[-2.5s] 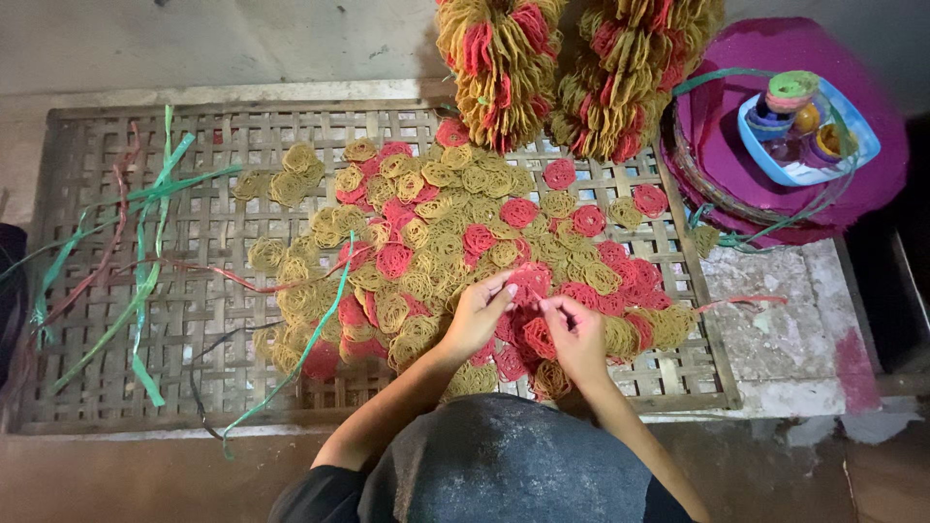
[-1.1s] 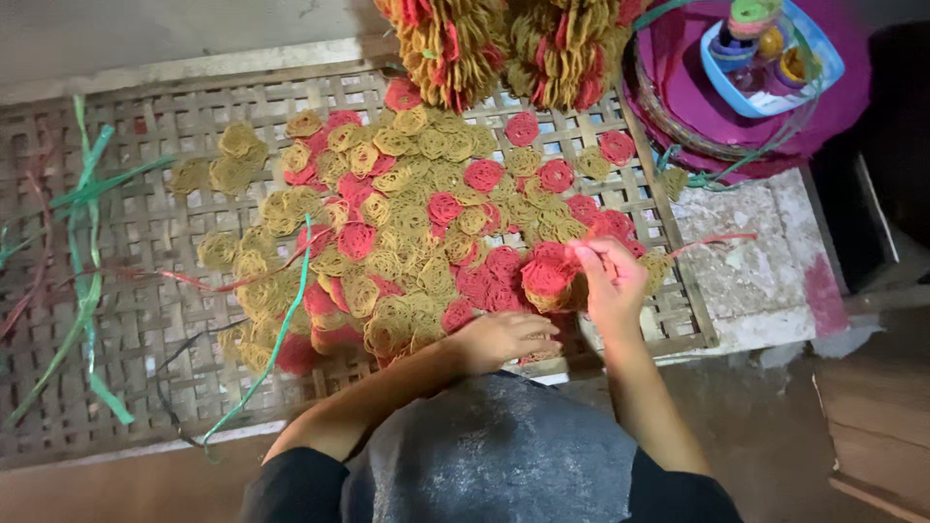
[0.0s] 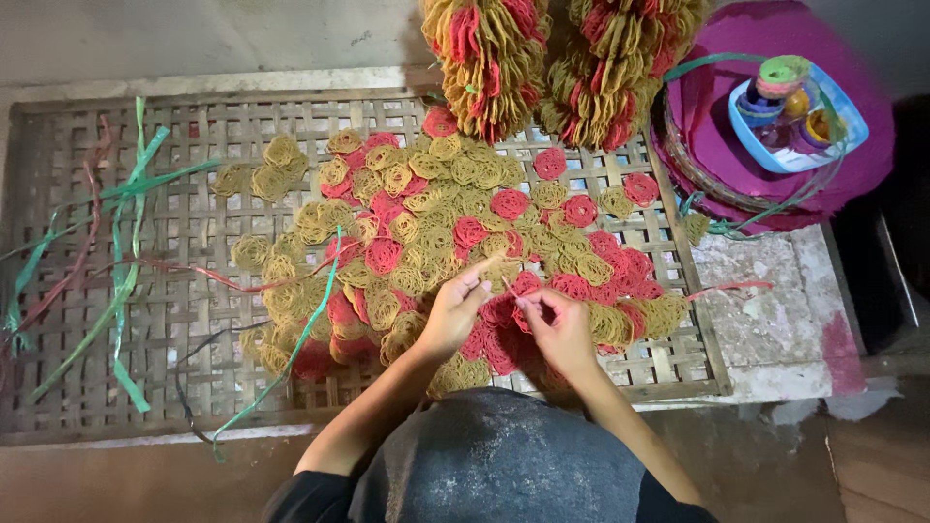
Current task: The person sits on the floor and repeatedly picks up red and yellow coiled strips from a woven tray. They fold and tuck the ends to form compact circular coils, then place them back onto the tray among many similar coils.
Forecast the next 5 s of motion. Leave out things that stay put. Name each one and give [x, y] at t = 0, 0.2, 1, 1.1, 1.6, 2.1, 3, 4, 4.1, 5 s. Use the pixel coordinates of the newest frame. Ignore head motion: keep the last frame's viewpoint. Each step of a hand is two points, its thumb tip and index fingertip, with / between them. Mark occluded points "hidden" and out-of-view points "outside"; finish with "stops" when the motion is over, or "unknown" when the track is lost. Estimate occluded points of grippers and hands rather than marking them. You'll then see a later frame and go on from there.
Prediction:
yellow coil: [501, 272] [518, 277] [535, 312] [533, 312] [529, 314] hidden hidden hidden hidden hidden
yellow coil: hidden hidden hidden hidden hidden [491, 270] [525, 291] [518, 320] [518, 321] hidden
yellow coil: hidden hidden hidden hidden hidden hidden hidden [451, 260] [459, 259] [507, 275]
left hand: [490, 283]/[503, 256] [501, 294]/[521, 272] [470, 251]/[468, 213] [459, 250]/[443, 211] [449, 247]/[455, 241] [477, 264]/[475, 247] [517, 286]/[502, 248] [445, 265]/[458, 254] [449, 260]/[463, 248] [494, 293]/[513, 269]
right hand: [521, 302]/[522, 303] [524, 303]/[524, 302] [544, 299]/[535, 295] [543, 300]/[534, 296] [528, 303]/[519, 293] [512, 296]/[507, 297] [550, 289]/[545, 274] [515, 304]/[509, 300] [508, 304]/[504, 301] [513, 290]/[506, 294]

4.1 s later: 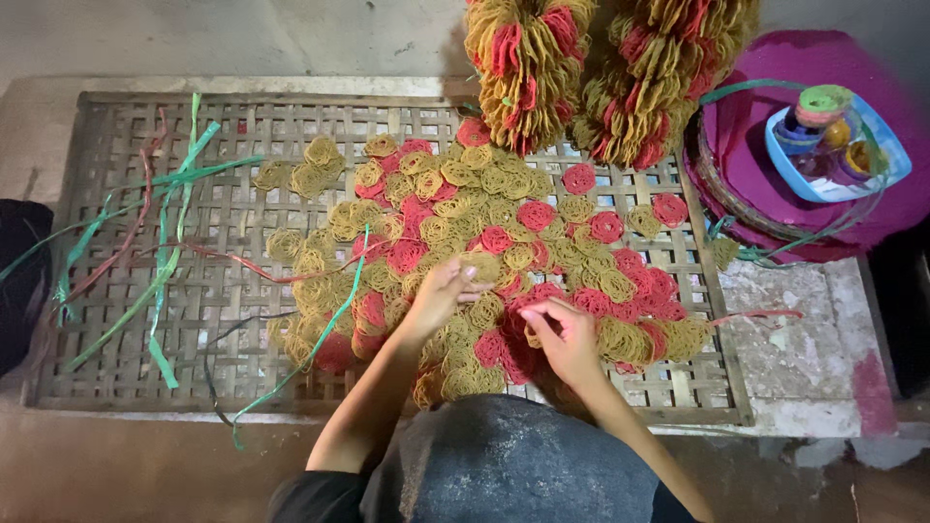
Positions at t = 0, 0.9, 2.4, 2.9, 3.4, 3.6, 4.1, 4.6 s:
yellow coil: [481, 267] [528, 286] hidden hidden hidden hidden hidden hidden
yellow coil: hidden hidden [509, 295] [517, 288] [533, 315] [543, 315] [542, 329] hidden
left hand: [471, 267]/[486, 257] [515, 302]/[535, 280] [503, 301]/[518, 291] [508, 303]/[523, 279] [522, 302]/[532, 293] [525, 304]/[538, 295] [493, 291]/[496, 265] [451, 279]/[454, 270]
right hand: [528, 314]/[523, 311] [533, 301]/[526, 305] [547, 301]/[542, 298] [528, 308]/[534, 310] [543, 310]/[542, 309] [565, 301]/[566, 285] [550, 319]/[542, 313] [529, 316]/[525, 311]

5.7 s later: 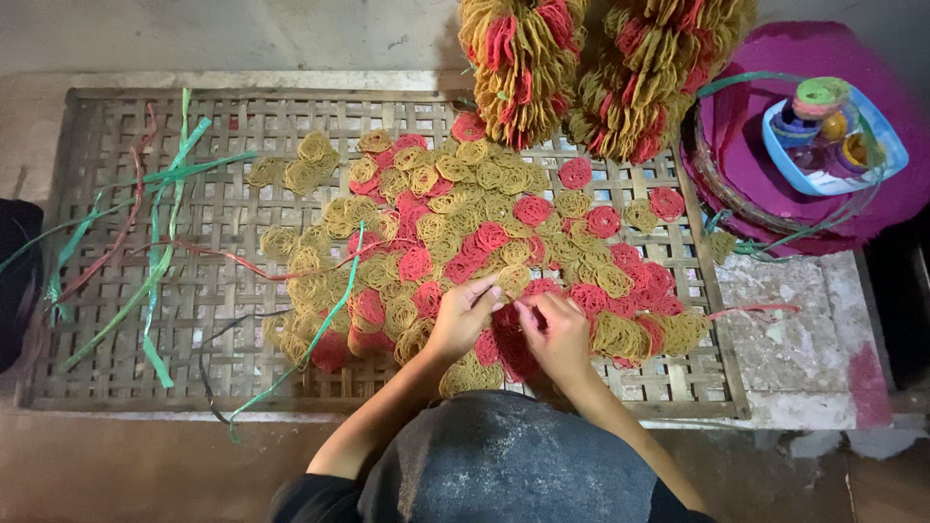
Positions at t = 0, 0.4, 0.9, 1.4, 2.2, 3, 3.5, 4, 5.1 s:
yellow coil: [511, 280] [514, 283] [518, 288] [525, 312] [529, 321] hidden hidden hidden hidden
yellow coil: hidden hidden hidden hidden hidden [518, 283] [535, 322] hidden hidden
yellow coil: hidden hidden hidden hidden hidden hidden hidden [449, 236] [530, 304]
left hand: [499, 290]/[508, 275] [499, 295]/[511, 276] [503, 299]/[511, 289] [506, 290]/[509, 261] [441, 233]/[445, 220] [507, 295]/[521, 273] [529, 296]/[543, 288] [447, 244]/[437, 231] [522, 284]/[521, 283]
right hand: [518, 305]/[524, 304] [517, 306]/[522, 304] [515, 308]/[522, 298] [537, 314]/[539, 309] [536, 305]/[532, 302] [524, 293]/[528, 299] [547, 302]/[547, 284] [533, 305]/[528, 300] [550, 288]/[546, 273]

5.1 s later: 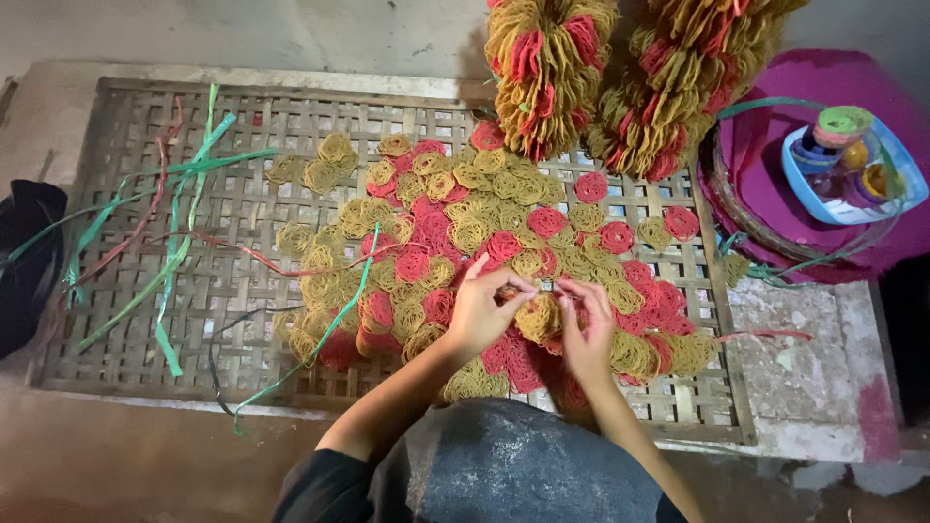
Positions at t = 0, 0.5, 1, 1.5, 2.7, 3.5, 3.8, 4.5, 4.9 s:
yellow coil: hidden hidden [503, 276] [517, 285] [534, 315] [537, 331] hidden hidden hidden
red coil: [503, 247] [503, 247] [503, 247] [503, 247] [503, 247] [513, 253] [518, 277] [528, 290] [526, 284]
left hand: [532, 294]/[530, 293] [463, 235]/[451, 209] [488, 272]/[502, 256] [510, 294]/[519, 270] [520, 285]/[528, 254] [497, 245]/[509, 238] [496, 271]/[510, 260] [517, 293]/[531, 282] [513, 287]/[519, 277]
right hand: [559, 300]/[556, 285] [553, 309]/[546, 305] [527, 299]/[530, 300] [526, 301]/[533, 297] [531, 313]/[533, 304] [545, 306]/[540, 305] [535, 296]/[535, 299] [537, 300]/[540, 309] [535, 302]/[539, 314]

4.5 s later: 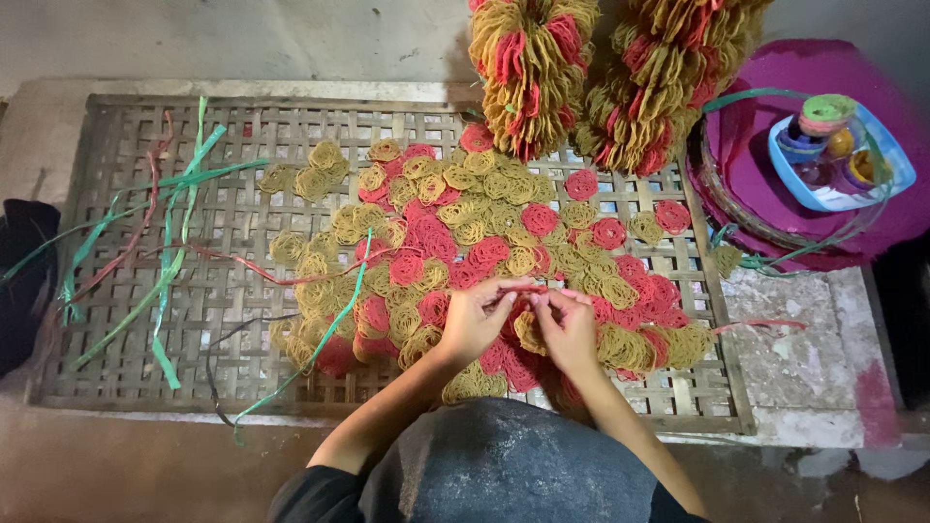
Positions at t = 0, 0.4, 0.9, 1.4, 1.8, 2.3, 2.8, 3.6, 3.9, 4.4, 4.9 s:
red string threaded with coils: [622, 347] [621, 348] [623, 349] [628, 350] [625, 348] [621, 348] [621, 349] [620, 346] [618, 345] [615, 343] [599, 341]
red coil: [523, 289] [522, 283] [537, 299] [541, 305] [539, 308] hidden hidden hidden hidden hidden hidden
red coil: [490, 253] [490, 253] [490, 253] [493, 252] [497, 248] [513, 277] [520, 278] [522, 288] [512, 298] hidden hidden
left hand: [513, 293]/[527, 281] [509, 287]/[514, 276] [520, 296]/[530, 290] [498, 252]/[509, 230] [490, 243]/[495, 240] [496, 279]/[503, 270] [503, 281]/[511, 271] [503, 292]/[515, 281] [494, 302]/[502, 296] [513, 334]/[528, 302] [513, 339]/[525, 318]
right hand: [533, 299]/[536, 307] [531, 301]/[536, 313] [536, 304]/[531, 298] [559, 296]/[550, 296] [547, 301]/[542, 301] [526, 293]/[532, 301] [527, 295]/[530, 298] [523, 298]/[522, 296] [545, 299]/[548, 284] [518, 320]/[517, 317] [485, 349]/[484, 343]

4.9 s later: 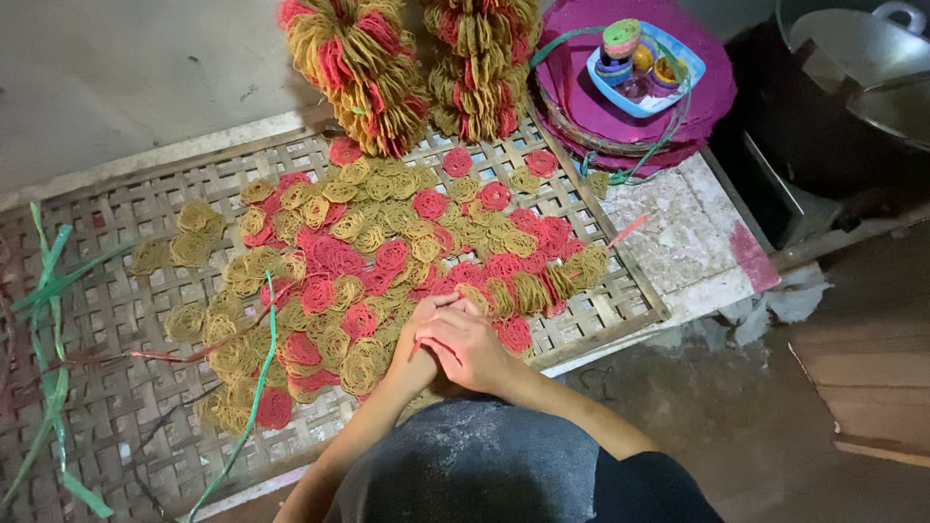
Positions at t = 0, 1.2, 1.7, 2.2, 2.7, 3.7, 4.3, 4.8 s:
red string threaded with coils: [523, 293] [516, 296] [537, 296] [516, 319] [527, 311] [555, 302] stops
yellow coil: hidden hidden hidden hidden hidden hidden [372, 246] [406, 301]
left hand: [451, 324]/[455, 301] [436, 315]/[438, 301] [461, 314]/[464, 303] [422, 358]/[429, 348] [415, 352]/[428, 340] [407, 272]/[406, 257] [363, 257]/[356, 228] [396, 303]/[402, 284]
right hand: [424, 342]/[420, 337] [636, 204]/[629, 203] [664, 209]/[655, 206] [618, 245]/[609, 224] [635, 235]/[630, 240] [459, 318]/[459, 323] [457, 304]/[455, 309] [432, 306]/[441, 307]

